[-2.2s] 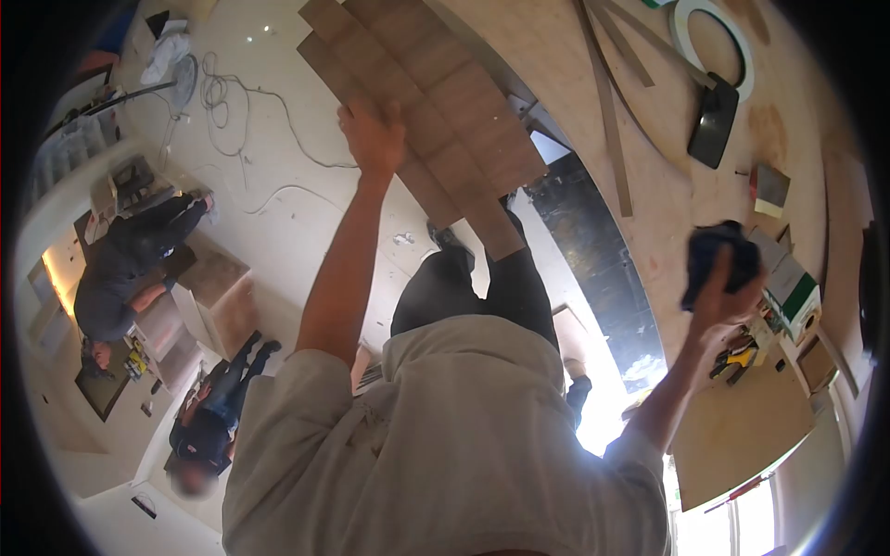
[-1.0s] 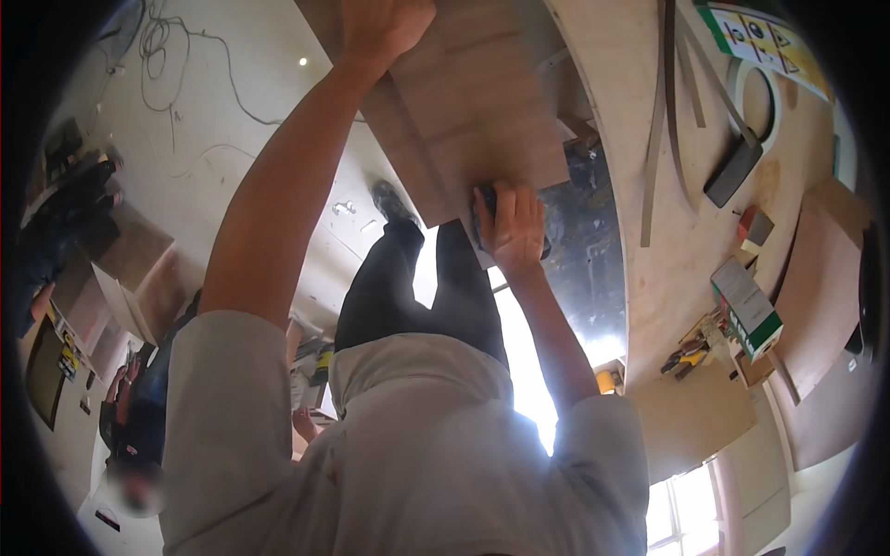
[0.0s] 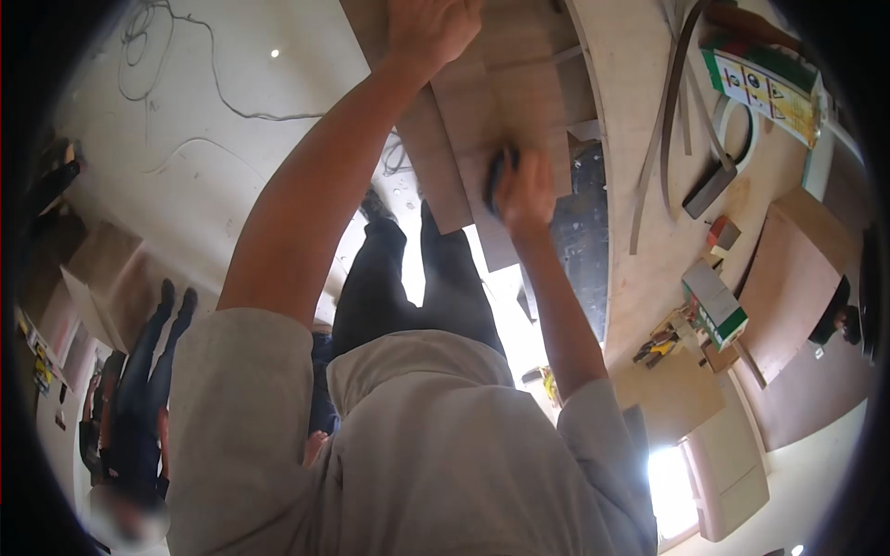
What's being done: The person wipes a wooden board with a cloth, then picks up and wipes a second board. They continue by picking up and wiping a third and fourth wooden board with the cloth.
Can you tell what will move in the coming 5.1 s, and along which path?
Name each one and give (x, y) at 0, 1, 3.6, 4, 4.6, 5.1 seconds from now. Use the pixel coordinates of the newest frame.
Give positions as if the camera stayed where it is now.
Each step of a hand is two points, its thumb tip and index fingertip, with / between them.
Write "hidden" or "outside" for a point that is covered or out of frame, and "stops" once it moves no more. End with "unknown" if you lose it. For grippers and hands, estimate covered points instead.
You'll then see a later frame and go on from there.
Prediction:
dark blue cloth: (503, 181) (476, 195) (493, 242) (488, 266) (502, 267) (509, 266)
long narrow wooden board: (466, 122) (463, 123) (459, 140) (460, 77) (473, 71) (476, 71)
left hand: outside outside (489, 5)/outside (477, 8)/outside (489, 9)/outside (495, 6)/outside
right hand: (506, 153)/(519, 145) (473, 178)/(489, 166) (488, 252)/(493, 238) (477, 256)/(478, 254) (494, 268)/(490, 264) (487, 256)/(500, 243)

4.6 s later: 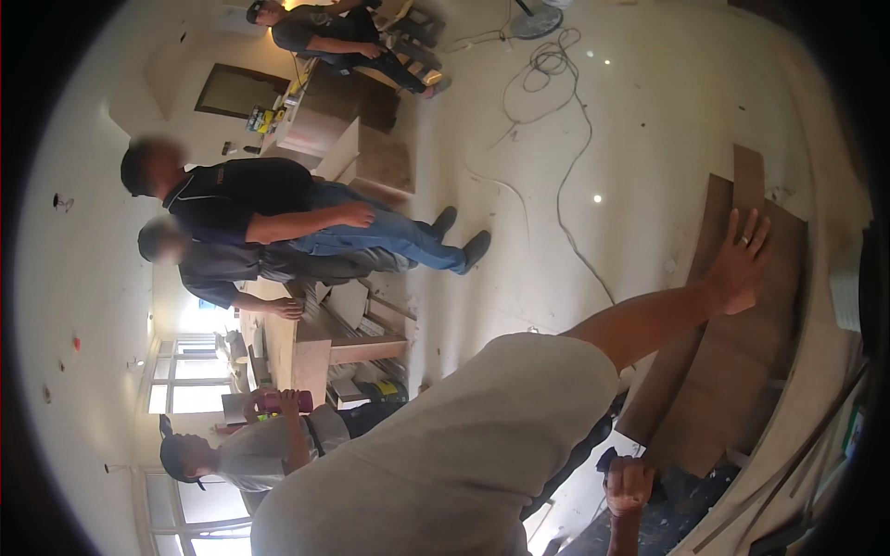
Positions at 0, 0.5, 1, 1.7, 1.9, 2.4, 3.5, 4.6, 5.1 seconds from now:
dark blue cloth: (623, 470) (632, 469) (681, 437) (680, 417) (669, 430) (656, 422) (653, 440) (659, 352) (681, 327)
long narrow wooden board: (723, 322) (725, 324) (723, 326) (722, 291) (720, 306) (699, 360) (690, 381) (677, 397) (681, 382)
left hand: (756, 285)/(770, 241) (761, 284)/(768, 251) (756, 276)/(765, 233) (764, 263)/(773, 221) (762, 283)/(776, 235) (753, 316)/(763, 270) (601, 507)/(603, 484) (583, 514)/(584, 499) (589, 507)/(592, 491)
right hand: (617, 466)/(620, 459) (628, 450)/(642, 450) (687, 418)/(713, 419) (693, 410)/(733, 394) (638, 425)/(694, 403) (636, 410)/(687, 402) (638, 431)/(678, 435) (639, 341)/(695, 323) (666, 317)/(712, 295)

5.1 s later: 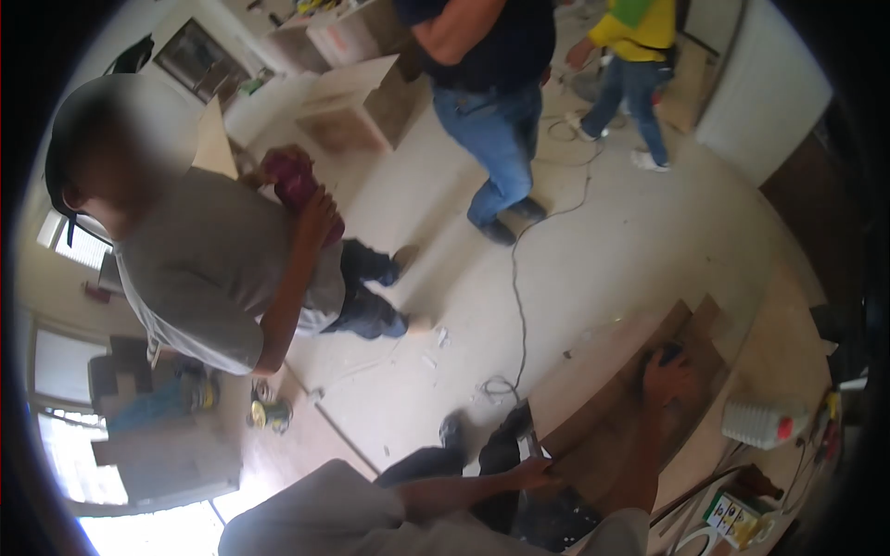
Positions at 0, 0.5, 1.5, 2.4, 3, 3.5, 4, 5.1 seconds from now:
dark blue cloth: (665, 361) (620, 416) (655, 373) (631, 419) (573, 419) (655, 352) (682, 320) (669, 353)
long narrow wooden board: (651, 396) (599, 418) (600, 417) (604, 416) (583, 422) (619, 394) (617, 396) (611, 406)
left hand: (558, 481)/(552, 470) (507, 491)/(502, 472) (532, 487)/(546, 456) (536, 491)/(550, 458) (537, 485)/(547, 451) (543, 479)/(556, 444) (539, 480)/(554, 444) (541, 485)/(551, 452)
right hand: (659, 352)/(689, 351) (613, 391)/(646, 398) (649, 362)/(678, 365) (635, 408)/(659, 402) (588, 407)/(622, 408) (653, 343)/(679, 343) (695, 310)/(709, 310) (667, 337)/(689, 335)

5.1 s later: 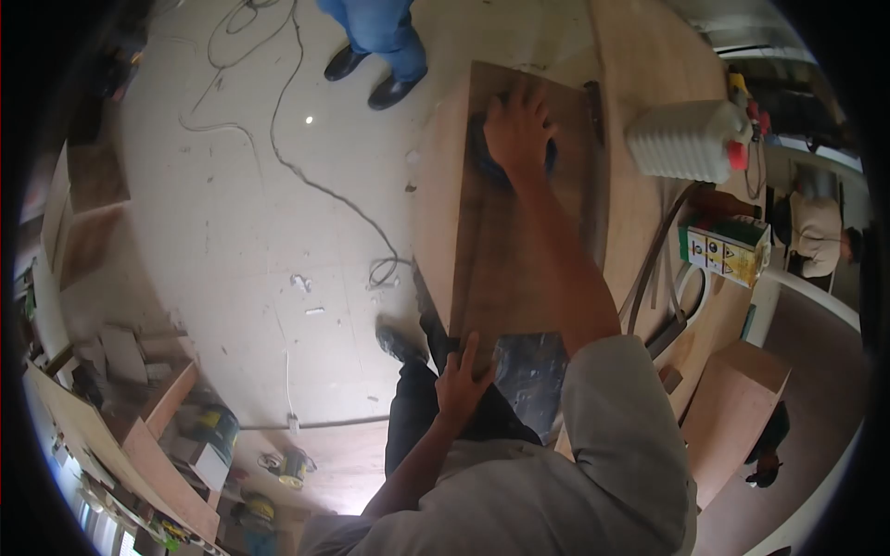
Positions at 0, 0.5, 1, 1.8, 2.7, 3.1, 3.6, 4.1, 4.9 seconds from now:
dark blue cloth: (509, 145) (536, 81) (527, 362) (580, 430) (604, 425) stops
long narrow wooden board: (489, 229) (486, 223) (505, 284) (379, 450) (487, 521) (537, 521) (655, 489) (657, 504) (261, 492)
left hand: (493, 370)/(470, 334) (499, 379)/(472, 342) (490, 399)/(451, 358) (371, 506)/(348, 477) (401, 549)/(385, 528) (380, 514)/(369, 498) (361, 467)/(364, 460) (336, 492)/(321, 481) (241, 527)/(246, 493)
right hand: (492, 107)/(523, 85) (548, 58)/(555, 43) (566, 358)/(572, 344) (616, 445)/(620, 438) (428, 531)/(422, 509) (505, 539)/(497, 510) (657, 507)/(643, 467) (565, 533)/(577, 475) (368, 541)/(382, 522)

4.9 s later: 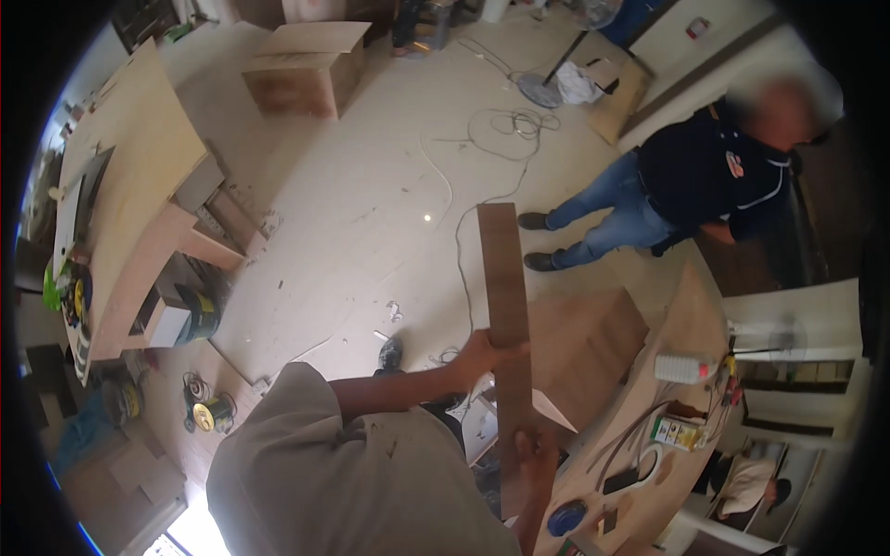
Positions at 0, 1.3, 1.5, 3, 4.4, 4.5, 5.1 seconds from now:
long narrow wooden board: (510, 354) (498, 445) (465, 390) (328, 92) (281, 250) (281, 281) (309, 359)
left hand: (526, 350)/(526, 343) (508, 424)/(517, 419) (457, 352)/(475, 354) unknown
right hand: (517, 436)/(530, 429) (514, 506)/(485, 503) (489, 501)/(481, 480) (359, 139)/(365, 140) (248, 336)/(282, 335) (246, 380)/(282, 376) (269, 490)/(297, 479)

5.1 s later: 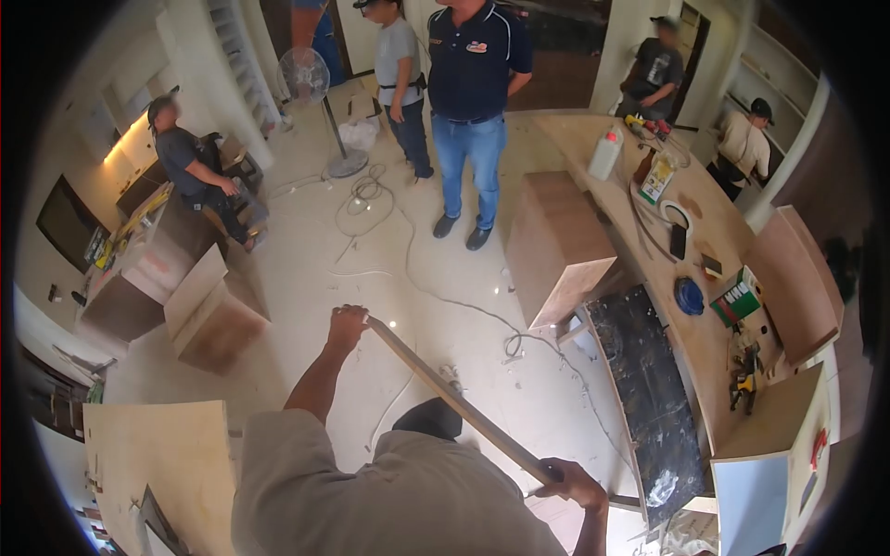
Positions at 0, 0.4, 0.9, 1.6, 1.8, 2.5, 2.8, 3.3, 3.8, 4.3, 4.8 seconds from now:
long narrow wooden board: (445, 392) (504, 340) (521, 312) (597, 223) (617, 249) (562, 409) (533, 434) (463, 426) (381, 384) (330, 347) (288, 291)
black smartphone: (677, 242) (677, 242) (677, 242) (677, 242) (677, 242) (676, 235) (679, 254) (614, 249) (523, 246) (416, 247) (428, 261)
left hand: (371, 324)/(366, 313) (441, 318)/(465, 335) (497, 293)/(517, 301) (592, 214)/(601, 220) (617, 249)/(612, 260) (564, 400)/(548, 416) (534, 416)/(524, 432) (461, 401)/(460, 420) (378, 363)/(381, 379) (329, 347)/(334, 357) (288, 297)/(290, 298)
right hand: (536, 491)/(539, 465) (539, 426)/(552, 406) (548, 384)/(575, 348) (717, 385)/(715, 391) (715, 347)/(715, 351) (663, 243)/(685, 239) (670, 246)/(680, 253) (526, 302)/(533, 299) (505, 304)/(510, 302) (414, 249)/(424, 242) (419, 260)/(441, 258)

